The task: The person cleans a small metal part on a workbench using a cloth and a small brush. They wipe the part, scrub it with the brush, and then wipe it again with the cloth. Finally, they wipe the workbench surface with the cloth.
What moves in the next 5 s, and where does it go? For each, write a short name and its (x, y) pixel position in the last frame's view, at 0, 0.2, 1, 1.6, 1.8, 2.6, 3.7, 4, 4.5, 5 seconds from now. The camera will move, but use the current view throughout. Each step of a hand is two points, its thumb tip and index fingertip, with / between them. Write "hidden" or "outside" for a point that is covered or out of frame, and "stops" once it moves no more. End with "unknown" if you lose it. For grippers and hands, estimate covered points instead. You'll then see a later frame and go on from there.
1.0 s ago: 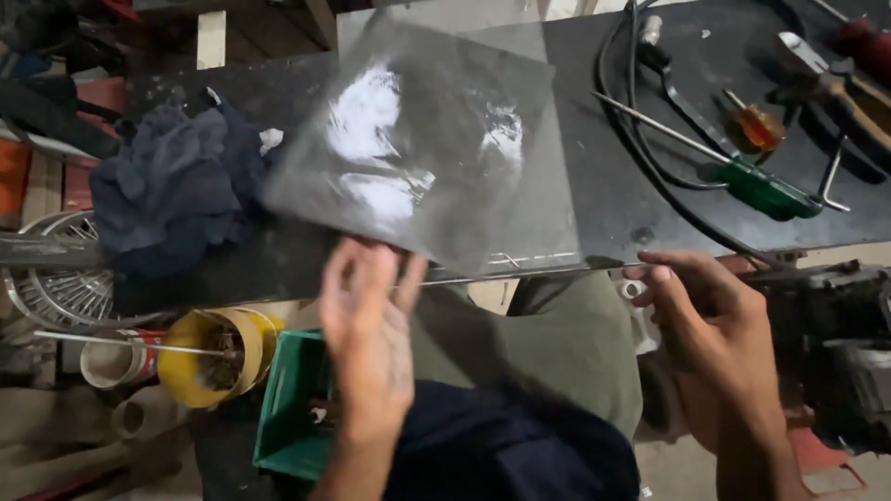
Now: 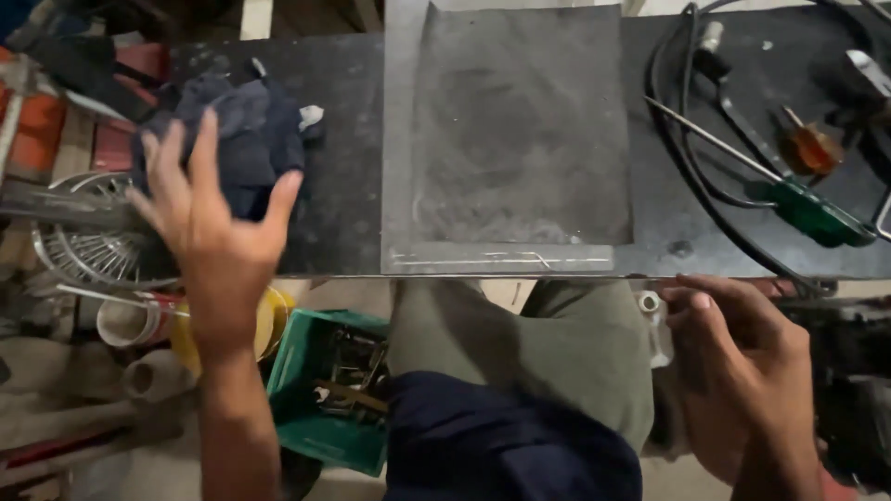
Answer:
dark blue cloth: (230, 150) (239, 145) (497, 169) (380, 98) (525, 77) (512, 47) (489, 213) (482, 270) (326, 126) (416, 131)
left hand: (299, 178)/(222, 115) (276, 135)/(244, 82) (539, 182)/(535, 140) (437, 76)/(404, 50) (564, 90)/(558, 41) (562, 41)/outside unknown
right hand: (692, 297)/(674, 288) (674, 303)/(661, 286) (606, 280)/(615, 238) (608, 274)/(617, 242) (609, 275)/(618, 241) (610, 280)/(618, 243) (612, 280)/(616, 246) (622, 278)/(615, 245) stops

